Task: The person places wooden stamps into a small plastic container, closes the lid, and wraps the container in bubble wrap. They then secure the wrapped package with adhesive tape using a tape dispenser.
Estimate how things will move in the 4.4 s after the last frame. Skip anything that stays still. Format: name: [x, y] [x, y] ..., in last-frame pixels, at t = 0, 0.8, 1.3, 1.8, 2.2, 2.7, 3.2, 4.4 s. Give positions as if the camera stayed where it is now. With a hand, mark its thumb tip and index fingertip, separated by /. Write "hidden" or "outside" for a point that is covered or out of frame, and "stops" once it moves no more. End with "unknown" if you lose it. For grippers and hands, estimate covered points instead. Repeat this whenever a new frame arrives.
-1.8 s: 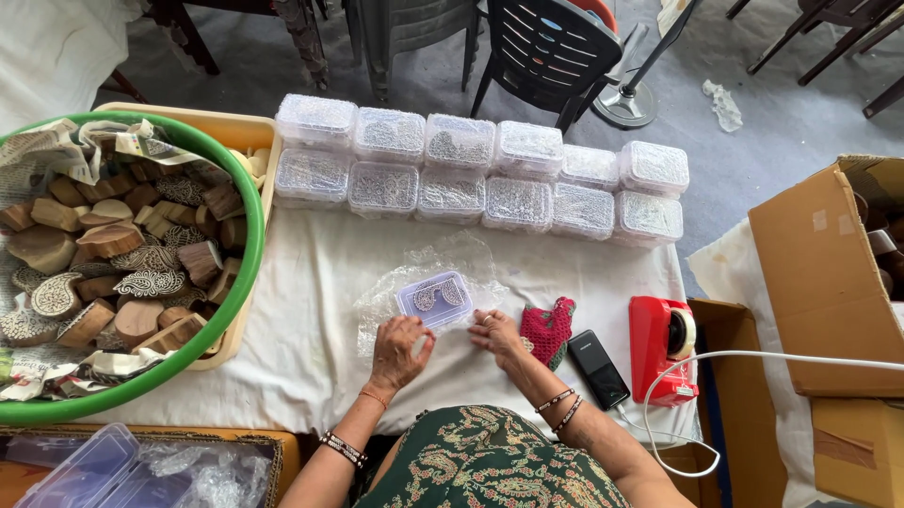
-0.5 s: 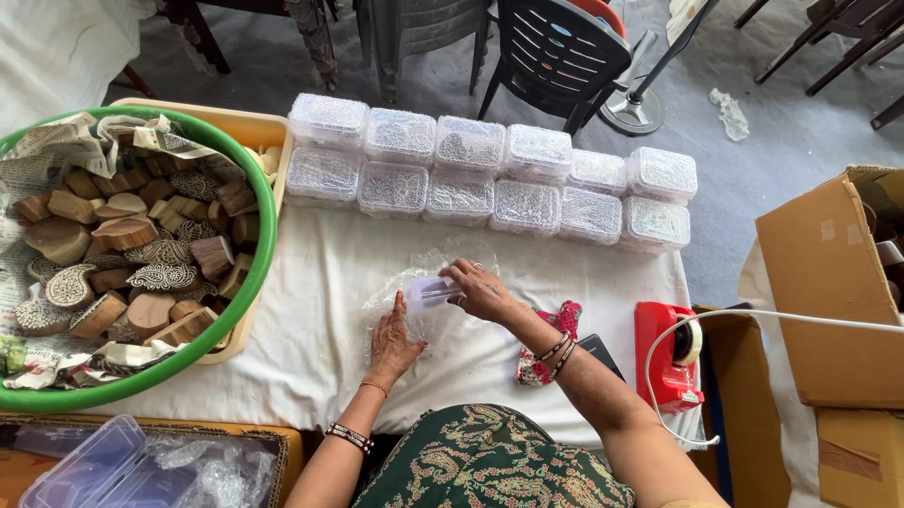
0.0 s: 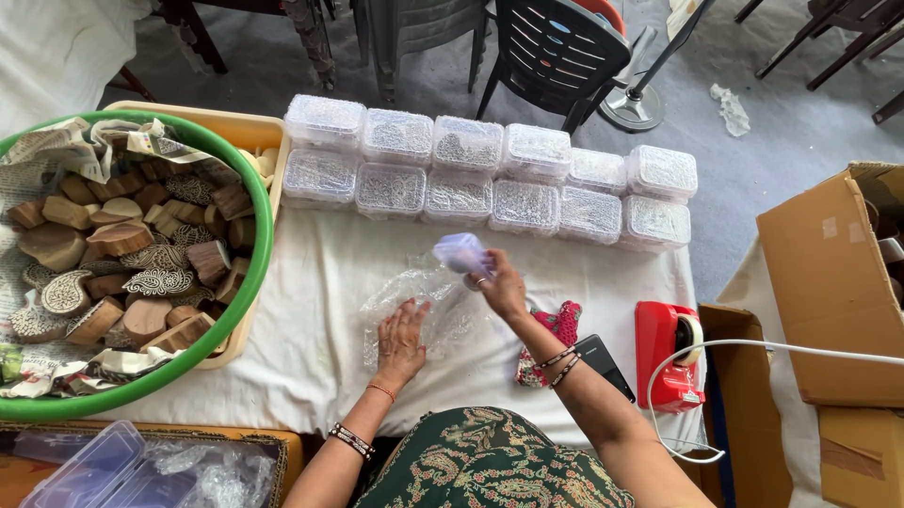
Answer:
small lilac plastic container with wooden stamps: [462, 254] [438, 297] [444, 299] [447, 302] [450, 304] [462, 298] stops
clear bubble wrap sheet: [429, 303] [430, 300] [437, 298] [441, 299] [447, 308] [456, 309] [455, 306] [452, 302]
left hand: [422, 346]/[426, 301] [458, 372]/[458, 348] [430, 331]/[428, 314] [444, 336]/[428, 304] [402, 321]/[381, 296] [411, 312]/[416, 313] [403, 312]/[400, 315] [389, 320]/[379, 323]
right hand: [469, 274]/[485, 252] [455, 315]/[444, 300] [462, 326]/[452, 311] [492, 315]/[501, 317] [500, 300]/[499, 300] [460, 314]/[467, 287] [452, 330]/[453, 302] [463, 377]/[455, 371]

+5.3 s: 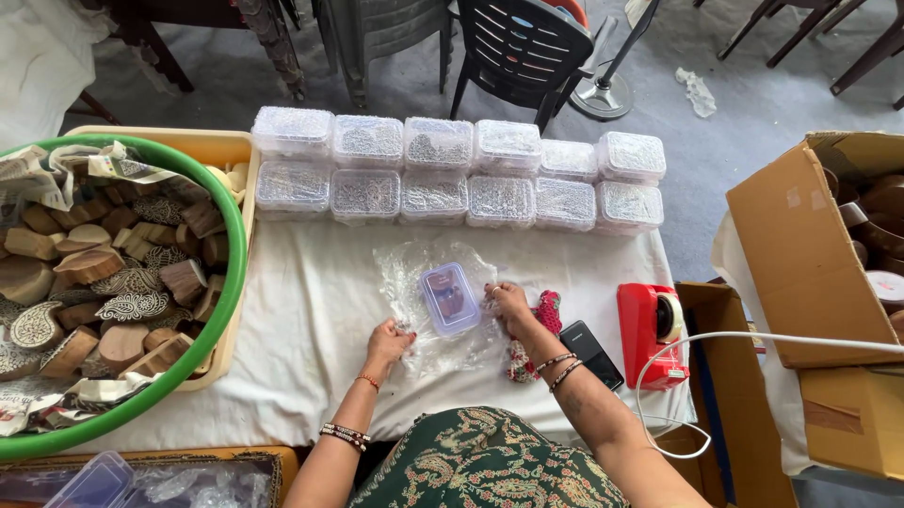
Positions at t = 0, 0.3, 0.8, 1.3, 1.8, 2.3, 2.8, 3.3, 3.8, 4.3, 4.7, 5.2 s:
left hand: [417, 333]/[411, 328] [416, 293]/[407, 274] [462, 338]/[463, 306] [396, 314]/[366, 302] [402, 305]/[397, 301] [411, 283]/[397, 266] [433, 287]/[426, 264] [434, 286]/[418, 252] [437, 278]/[441, 266] [411, 327]/[371, 310] [424, 310]/[419, 307] [452, 322]/[447, 302]
right hand: [485, 286]/[487, 290] [482, 266]/[481, 276] [511, 230]/[514, 226] [489, 277]/[494, 283] [482, 291]/[486, 288] [470, 261]/[476, 254] [443, 280]/[444, 265] [441, 286]/[434, 269] [482, 279]/[480, 271] [480, 304]/[492, 285] [475, 299]/[478, 294] [480, 293]/[480, 290]

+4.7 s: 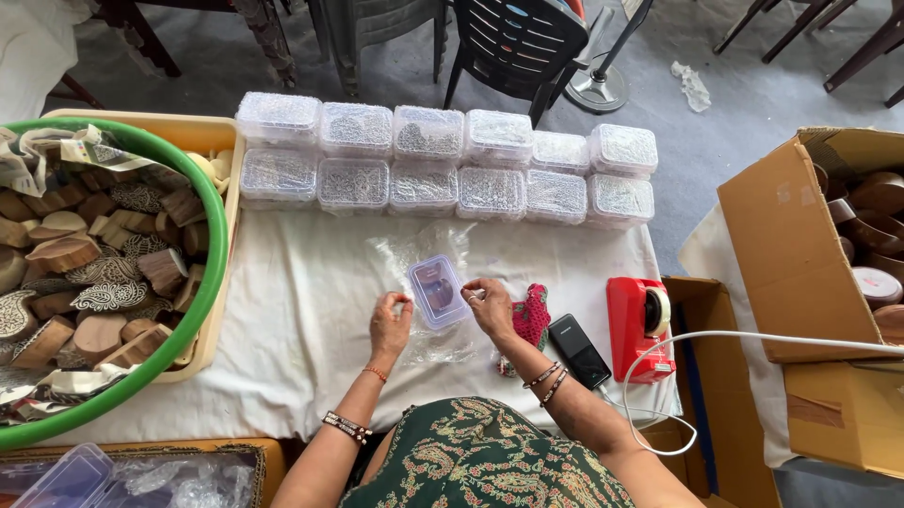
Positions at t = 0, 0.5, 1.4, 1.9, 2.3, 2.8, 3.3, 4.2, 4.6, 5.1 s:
left hand: [411, 302]/[406, 299] [440, 314]/[435, 295] [444, 309]/[430, 288] [455, 317]/[426, 292] [452, 319]/[431, 299] [454, 319]/[436, 305] [453, 319]/[439, 305] [453, 320]/[438, 292] stops
right hand: [463, 291]/[467, 287] [468, 286]/[469, 283] [449, 289]/[445, 285] [440, 293]/[432, 289] [443, 284]/[434, 282] [424, 271]/[412, 267] [468, 302]/[466, 274] [441, 291]/[433, 288] [439, 289]/[431, 290] [456, 287]/[454, 281]

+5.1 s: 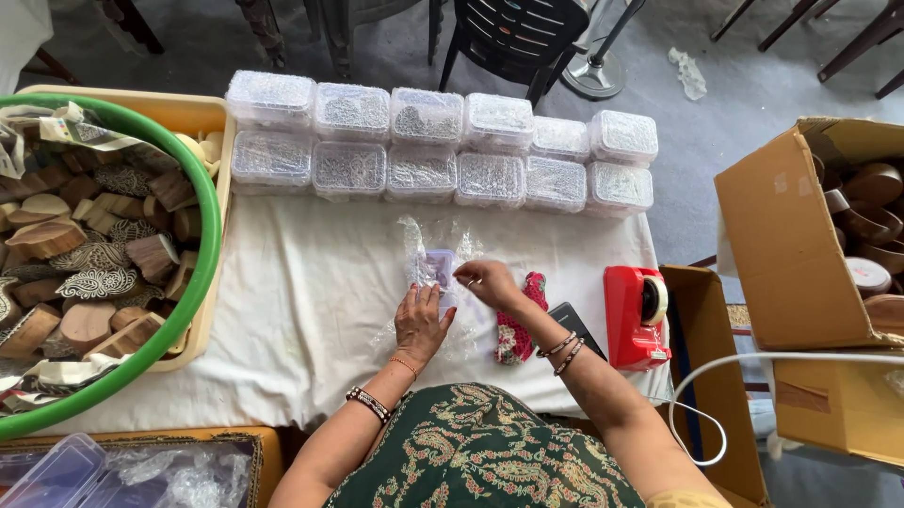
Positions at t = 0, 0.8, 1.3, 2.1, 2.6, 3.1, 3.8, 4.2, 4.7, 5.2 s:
left hand: [453, 309]/[435, 285] [447, 313]/[430, 286] [425, 293]/[425, 278] [431, 259]/[434, 251] [428, 257]/[394, 225] [429, 254]/[429, 247] [425, 275]/[430, 264] [421, 275]/[432, 268] [419, 277]/[431, 255] [419, 275]/[431, 255]
right hand: [458, 279]/[455, 273] [445, 297]/[436, 286] [481, 276]/[476, 279] [439, 259]/[441, 255] [441, 263]/[466, 231] [442, 264]/[449, 247] [447, 276]/[441, 259] [444, 285]/[441, 268] [446, 288]/[448, 280] [438, 281]/[439, 278]

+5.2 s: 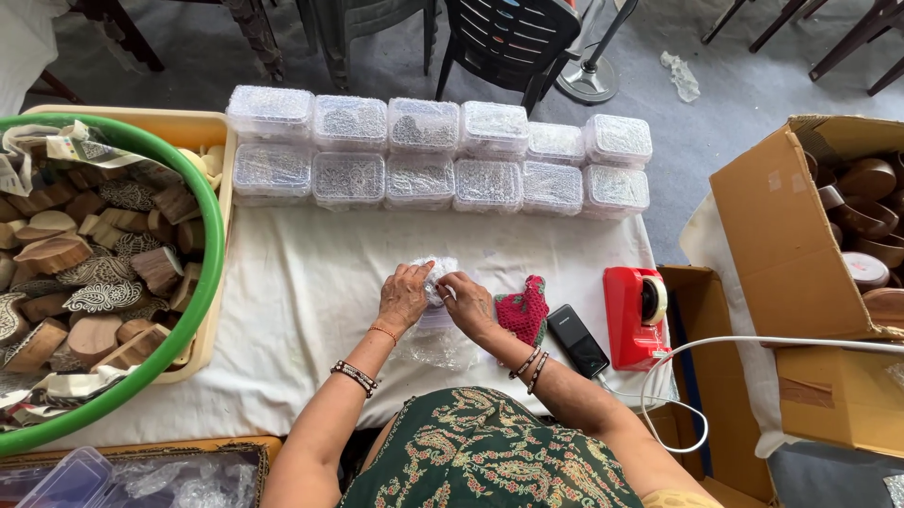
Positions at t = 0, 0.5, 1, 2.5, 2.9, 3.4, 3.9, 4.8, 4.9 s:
left hand: [420, 283]/[432, 262] [435, 291]/[434, 267] [436, 293]/[427, 255] [427, 291]/[440, 274] [417, 300]/[418, 270] [404, 348]/[395, 322] [420, 323]/[416, 290] [415, 305]/[416, 305] [401, 306]/[405, 318]
right hand: [439, 288]/[440, 285] [448, 311]/[440, 290] [452, 285]/[449, 270] [479, 302]/[465, 291] [490, 300]/[476, 289] [467, 355]/[480, 350] [475, 294]/[463, 288] [471, 293]/[475, 283] [457, 307]/[462, 288]

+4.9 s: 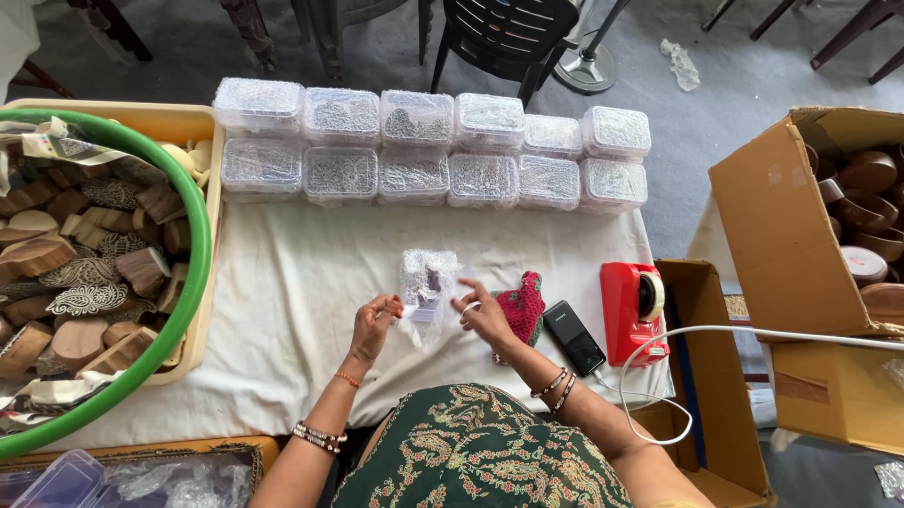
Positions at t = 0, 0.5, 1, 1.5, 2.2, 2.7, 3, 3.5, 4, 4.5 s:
left hand: [397, 301]/[401, 313] [409, 335]/[402, 327] [428, 332]/[425, 329] [423, 351]/[426, 337] [419, 353]/[440, 333] [428, 332]/[426, 321] [433, 310]/[427, 308] [434, 304]/[435, 282] [435, 304]/[430, 279] [434, 304]/[426, 270]
right hand: [453, 302]/[458, 283] [456, 339]/[452, 334] [460, 316]/[463, 323] [443, 325]/[437, 315] [458, 345]/[429, 307] [446, 357]/[433, 314] [439, 313]/[436, 302] [436, 285]/[441, 279] [463, 259]/[472, 236] [442, 279]/[435, 273]

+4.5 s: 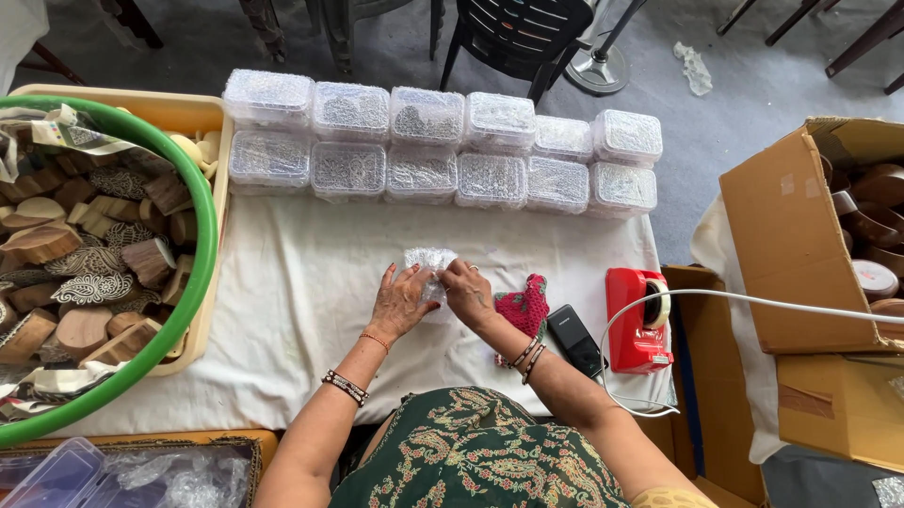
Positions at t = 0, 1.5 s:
right hand: [445, 281]/[439, 275] [448, 312]/[449, 290]

